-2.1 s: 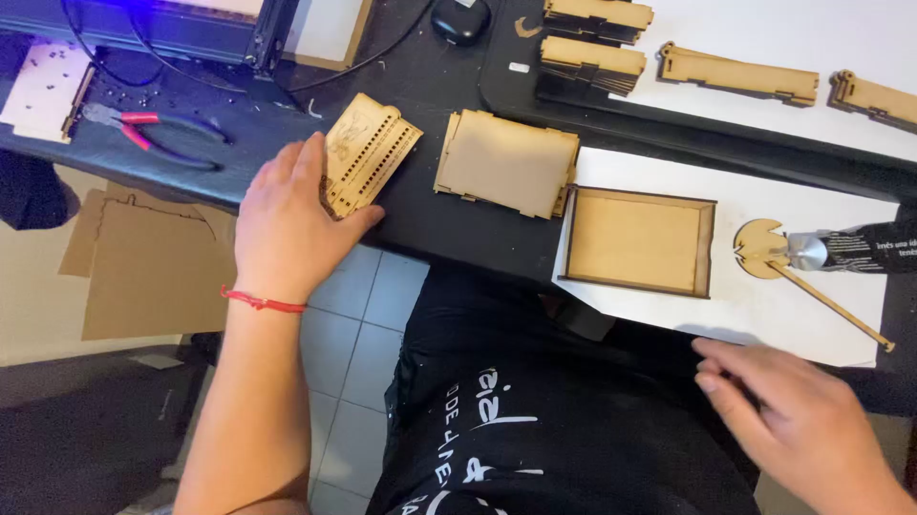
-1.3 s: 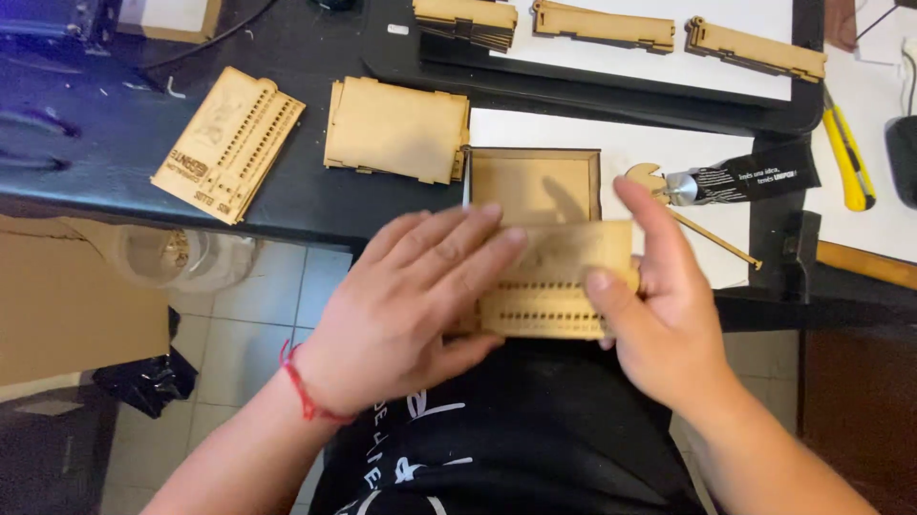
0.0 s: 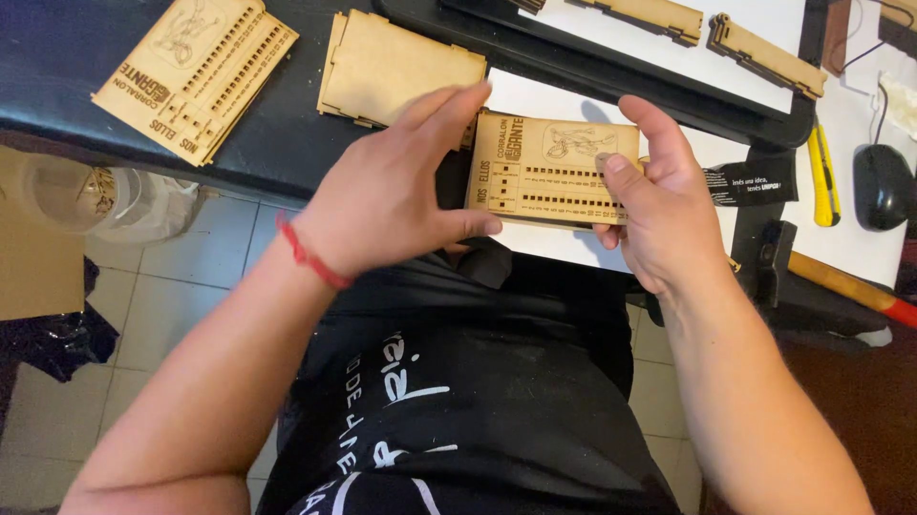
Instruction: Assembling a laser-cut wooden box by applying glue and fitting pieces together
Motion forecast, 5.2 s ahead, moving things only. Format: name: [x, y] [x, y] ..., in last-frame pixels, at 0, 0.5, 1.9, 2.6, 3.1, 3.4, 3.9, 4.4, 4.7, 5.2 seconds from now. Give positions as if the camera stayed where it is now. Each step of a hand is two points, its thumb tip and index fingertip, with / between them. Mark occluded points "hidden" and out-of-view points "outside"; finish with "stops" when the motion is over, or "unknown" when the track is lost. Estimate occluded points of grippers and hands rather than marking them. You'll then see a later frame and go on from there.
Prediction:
engraved wooden lid: [553, 170] [553, 169] [521, 168] [513, 160] [512, 161] [510, 160] [511, 159] [544, 161] [557, 162] [561, 165]
wooden box body: [552, 223] [545, 222] [520, 211] hidden hidden hidden hidden [535, 201] [547, 206] [552, 209]
left hand: [492, 233]/[482, 85] [492, 219]/[484, 82] [472, 210]/[468, 213] [469, 197]/[455, 214] [464, 191]/[462, 209] [469, 189]/[468, 207] [466, 186]/[461, 205] [448, 184]/[455, 191] [465, 198]/[464, 172] [451, 169]/[487, 155]
right hand: [607, 157]/[622, 106] [608, 156]/[620, 113] [501, 221]/[514, 140] [496, 207]/[492, 141] [497, 203]/[495, 137] [484, 203]/[496, 141] [481, 196]/[499, 140] [650, 219]/[645, 183] [629, 220]/[625, 180] [557, 268]/[558, 247]

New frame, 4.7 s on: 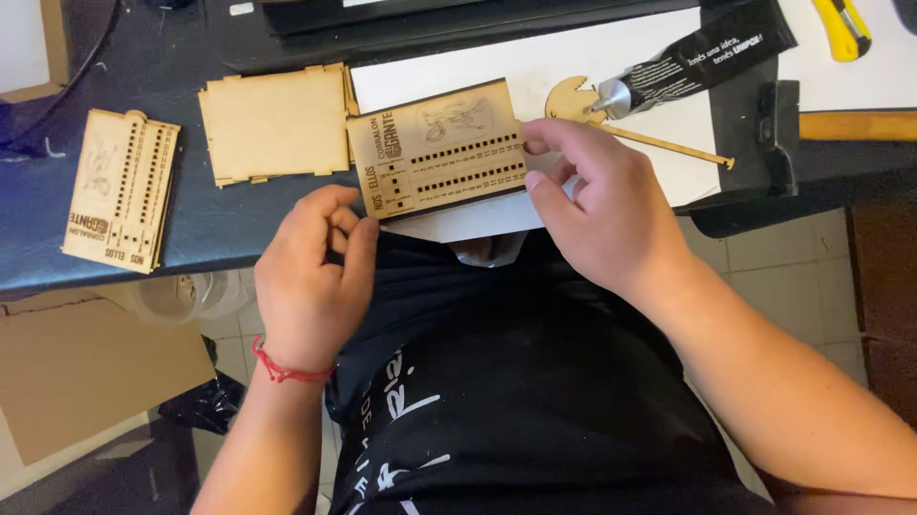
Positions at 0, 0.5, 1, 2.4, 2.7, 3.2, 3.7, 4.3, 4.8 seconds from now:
engraved wooden lid: [438, 149] [438, 152] [440, 160] [415, 112] [495, 375] [559, 496] [530, 514] outside outside
wooden box body: [447, 197] [449, 200] [450, 208] [434, 164] [498, 420] outside outside outside outside
left hand: [366, 221]/[355, 196] [324, 206]/[358, 176] [363, 205]/[387, 197] [379, 217]/[377, 91] [407, 441]/[460, 351] [482, 495]/[473, 385] outside/[441, 504] outside outside
right hand: [538, 180]/[523, 134] [469, 262]/[457, 242] [477, 258]/[464, 233] [526, 223]/[518, 213] [640, 277]/[604, 253] [505, 494]/[441, 432] outside/[451, 447] outside/[462, 460] outside/[464, 473]

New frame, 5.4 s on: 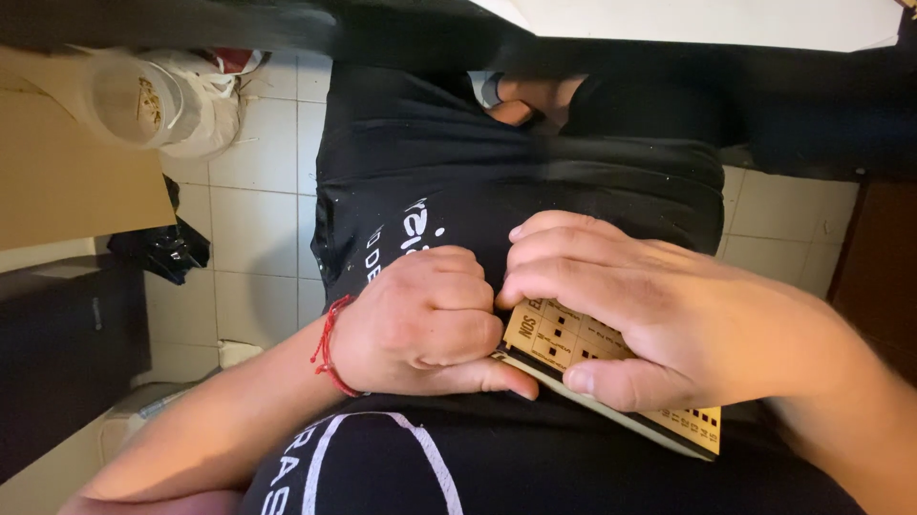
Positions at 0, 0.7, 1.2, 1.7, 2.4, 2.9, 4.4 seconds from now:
engraved wooden lid: [602, 351] [648, 351] [573, 354] [615, 484] [579, 494] [584, 478] [596, 424]
wooden box body: [605, 409] [620, 376] [478, 365] [499, 476] [469, 500] [472, 479] hidden
left hand: [530, 396]/[465, 348] [534, 258]/[509, 279] [545, 173]/[535, 193] [633, 444]/[607, 327] [621, 416]/[576, 347] [596, 395]/[554, 341] [586, 368]/[625, 199]
right hand: [569, 377]/[512, 300] [545, 270]/[547, 252] [558, 214]/[591, 195] [626, 346]/[739, 352] [646, 382]/[724, 362] [614, 362]/[687, 357] [605, 287]/[670, 302]

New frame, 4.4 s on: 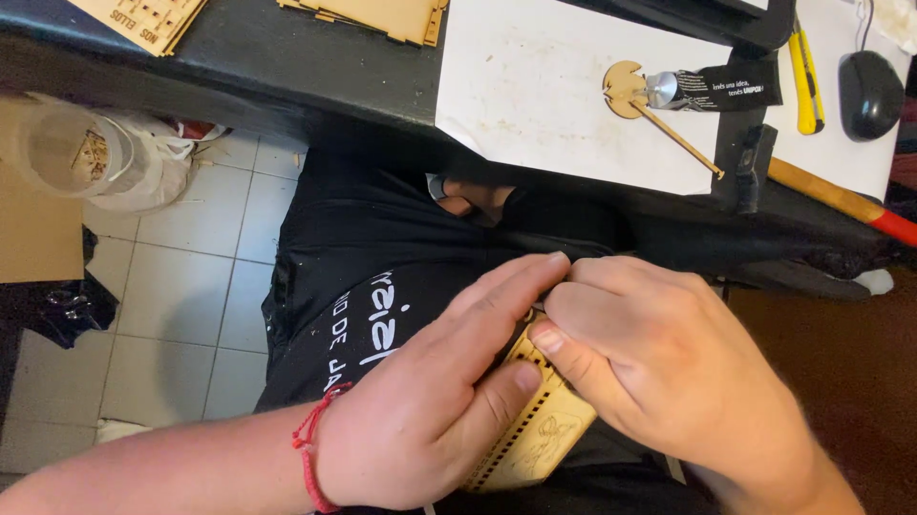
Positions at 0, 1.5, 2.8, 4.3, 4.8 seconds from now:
engraved wooden lid: [537, 422] [564, 306] [631, 224] [635, 347] [690, 356]
wooden box body: hidden [569, 201] [584, 222] [590, 340] [600, 322]
left hand: [532, 373]/[553, 269] [547, 270]/[536, 152] [625, 403]/[595, 28] [582, 449]/[637, 224] [545, 368]/[578, 160]
right hand: [542, 327]/[582, 342] [742, 182]/[604, 196] [578, 361]/[670, 147] [530, 424]/[704, 325] [577, 481]/outside

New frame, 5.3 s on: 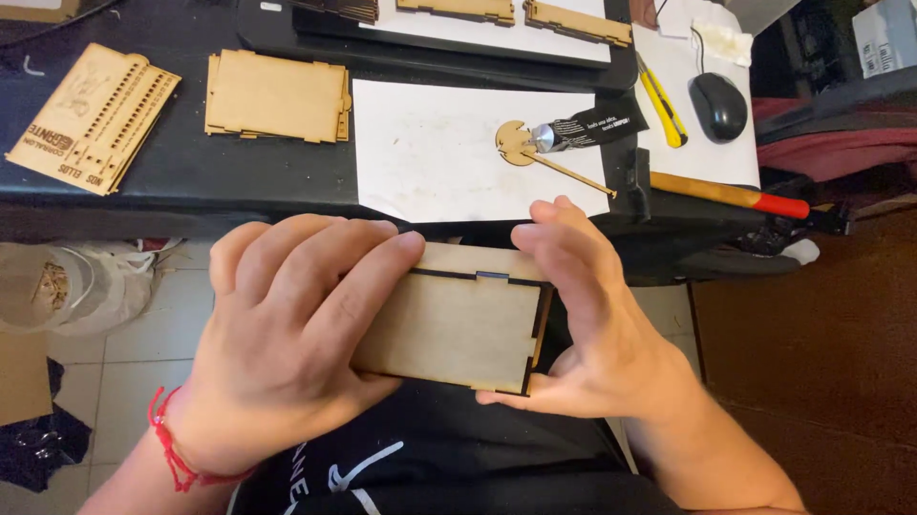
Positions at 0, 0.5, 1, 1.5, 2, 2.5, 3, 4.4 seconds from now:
engraved wooden lid: hidden hidden hidden [479, 220] [468, 317] [459, 311] [461, 310] [398, 219]
wooden box body: [447, 322] [448, 351] [442, 388] [443, 292] [470, 346] [461, 337] [466, 338] [431, 274]
left hand: [400, 339]/[408, 245] [431, 350]/[445, 277] [450, 342]/[436, 341] [394, 258]/[415, 252] [453, 381]/[454, 342] [452, 354]/[443, 337] [457, 351]/[459, 334] [380, 274]/[371, 254]
right hand: [479, 401]/[535, 244] [489, 431]/[479, 274] [467, 455]/[455, 317] [499, 353]/[531, 262] [494, 375]/[501, 345] [480, 352]/[487, 339] [486, 350]/[493, 338] [458, 319]/[481, 240]

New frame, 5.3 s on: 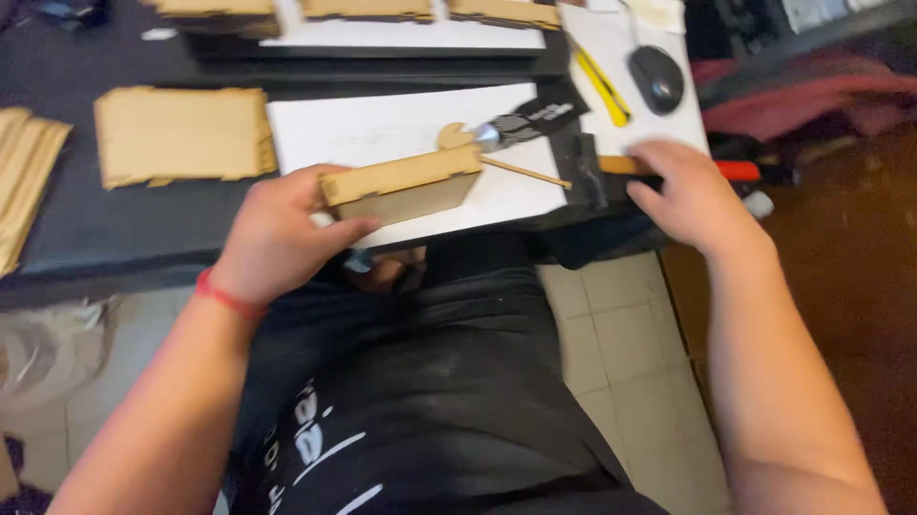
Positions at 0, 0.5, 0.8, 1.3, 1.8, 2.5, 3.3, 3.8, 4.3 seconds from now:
wooden box body: [401, 189] [407, 185] [404, 188] [405, 194] [396, 199] [320, 155] [359, 180] [362, 181] [350, 173]
hammer with red-tipped wooden handle: [662, 167] [688, 176] [496, 167] [443, 178] [555, 158] [560, 174] [480, 162] [480, 178] [706, 182]
left hand: [372, 225]/[366, 182] [371, 223]/[357, 210] [374, 221]/[340, 219] [372, 222]/[361, 202] [365, 232]/[357, 200] [309, 212]/[322, 74] [321, 202]/[327, 169] [323, 204]/[328, 167] [355, 195]/[314, 172]
right hand: [631, 190]/[630, 152] [674, 184]/[676, 196] [483, 183]/[480, 148] [435, 189]/[444, 166] [509, 196]/[537, 170] [543, 185]/[533, 164] [491, 189]/[476, 130] [482, 203]/[461, 148] [668, 182]/[663, 147]

